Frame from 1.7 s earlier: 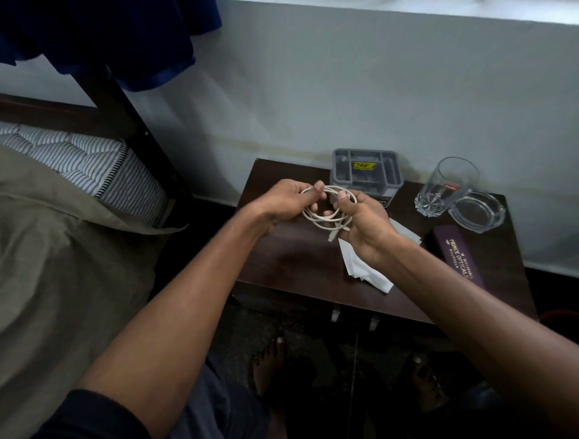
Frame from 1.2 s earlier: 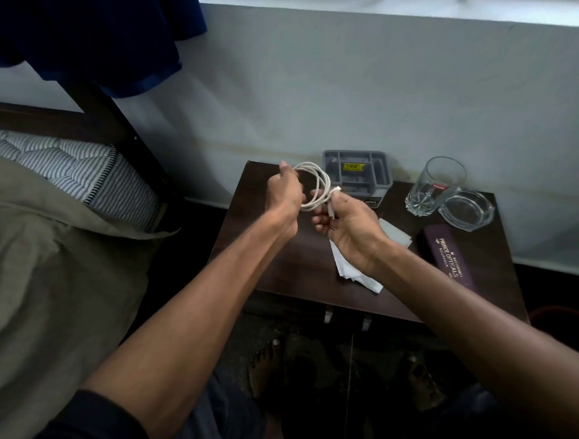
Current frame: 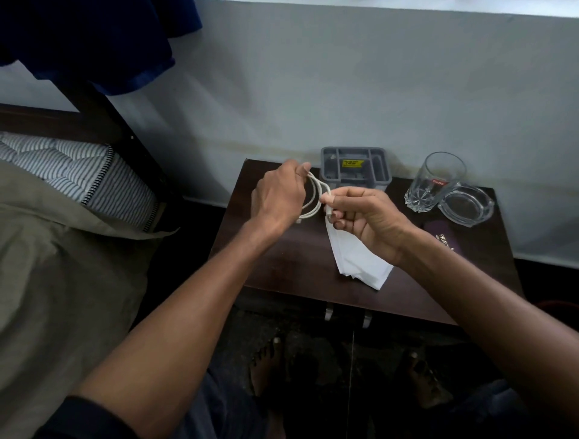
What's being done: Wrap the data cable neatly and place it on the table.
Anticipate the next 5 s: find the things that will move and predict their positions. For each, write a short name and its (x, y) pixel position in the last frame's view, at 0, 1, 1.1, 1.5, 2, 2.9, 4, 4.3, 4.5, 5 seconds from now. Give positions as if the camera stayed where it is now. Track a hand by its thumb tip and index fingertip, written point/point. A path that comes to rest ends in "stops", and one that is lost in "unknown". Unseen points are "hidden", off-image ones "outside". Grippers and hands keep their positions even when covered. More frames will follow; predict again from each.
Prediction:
white data cable: (313, 196) (326, 189) (331, 193) (329, 191) (332, 194) (331, 201) (317, 193) (307, 185) (306, 191) (298, 187)
left hand: (303, 159)/(296, 180) (310, 159)/(325, 180) (316, 159)/(332, 179) (315, 163)/(329, 183) (318, 160)/(331, 181) (321, 166)/(317, 188) (301, 157)/(307, 182) (291, 155)/(302, 176) (289, 165)/(298, 183) (288, 194)/(283, 189)
right hand: (324, 204)/(324, 204) (341, 196)/(329, 191) (330, 211)/(323, 195) (329, 210)/(319, 198) (331, 205)/(326, 195) (338, 195)/(335, 199) (346, 194)/(341, 188) (343, 205)/(334, 204) (328, 224)/(324, 221) (328, 217)/(321, 208)

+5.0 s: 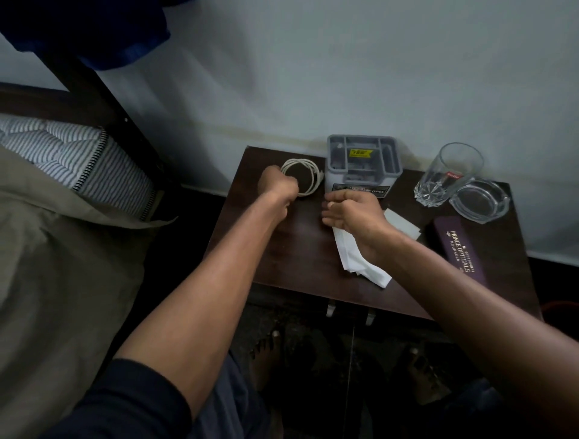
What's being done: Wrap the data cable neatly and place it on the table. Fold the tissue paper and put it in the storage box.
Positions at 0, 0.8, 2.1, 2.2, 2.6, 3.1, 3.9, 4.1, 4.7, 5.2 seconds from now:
white tissue papers: (365, 253) (380, 252) (373, 240) (365, 244) (358, 251) (344, 255) (351, 211) (360, 241) (376, 227) (370, 191)
left hand: (291, 184)/(286, 178) (350, 228)/(347, 231) (349, 196)/(352, 196) (345, 212)/(351, 213) (324, 225)/(322, 227) (324, 243)/(330, 241) (341, 181)/(340, 157) (358, 225)/(370, 213) (380, 208)/(378, 201) (362, 169)/(347, 154)
right hand: (333, 209)/(326, 199) (392, 230)/(378, 225) (395, 244)/(400, 235) (401, 255)/(405, 237) (377, 238)/(370, 225) (359, 232)/(351, 232) (391, 242)/(397, 228) (381, 255)/(398, 232) (386, 218)/(388, 205) (361, 206)/(356, 198)

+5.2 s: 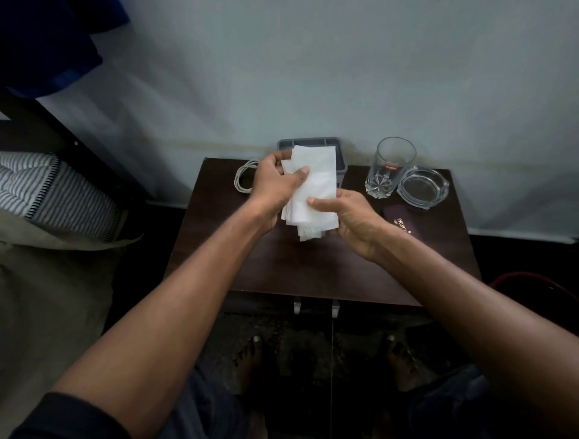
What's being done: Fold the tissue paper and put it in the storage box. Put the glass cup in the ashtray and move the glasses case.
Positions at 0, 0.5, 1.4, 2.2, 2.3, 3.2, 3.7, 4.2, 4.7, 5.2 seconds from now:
white tissue papers: (311, 190) (307, 174) (312, 134) (295, 137) (286, 134) (291, 122) (287, 141) stops
clear drinking glass: (389, 168) (389, 168) (389, 168) (389, 168) (389, 168) (389, 168) (389, 168) (398, 159) (447, 165) (436, 170)
left hand: (306, 170)/(293, 157) (292, 173)/(280, 162) (269, 170)/(278, 152) (279, 150)/(278, 142) (277, 150)/(278, 140) (294, 141)/(304, 127) (348, 164)/(360, 131) (368, 175)/(376, 143) (404, 184)/(407, 160) (408, 188)/(411, 165)
right hand: (308, 204)/(305, 198) (314, 181)/(323, 168) (307, 147)/(312, 149) (290, 152)/(297, 143) (287, 153)/(290, 148) (320, 150)/(313, 130) (386, 176)/(418, 118) (383, 170)/(412, 143) (427, 169)/(465, 147) (418, 181)/(458, 150)

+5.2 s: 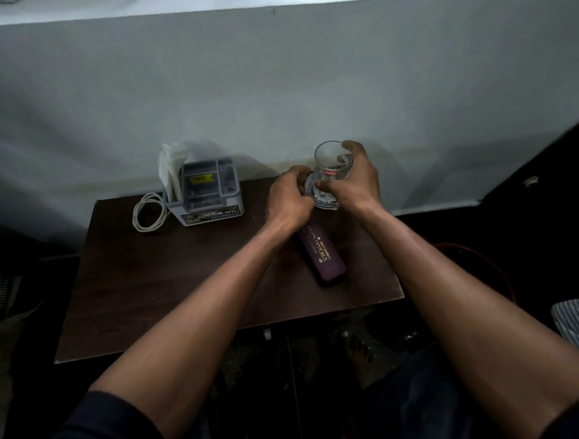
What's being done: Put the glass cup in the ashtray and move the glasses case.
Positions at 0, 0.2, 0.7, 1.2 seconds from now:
purple glasses case: (321, 248) (321, 248) (321, 256) (268, 206)
left hand: (309, 195)/(308, 171) (300, 192)/(304, 167) (279, 190)/(290, 182) (248, 199)/(259, 183)
right hand: (315, 186)/(346, 149) (324, 184)/(372, 163) (305, 256)/(317, 215) (261, 214)/(274, 190)

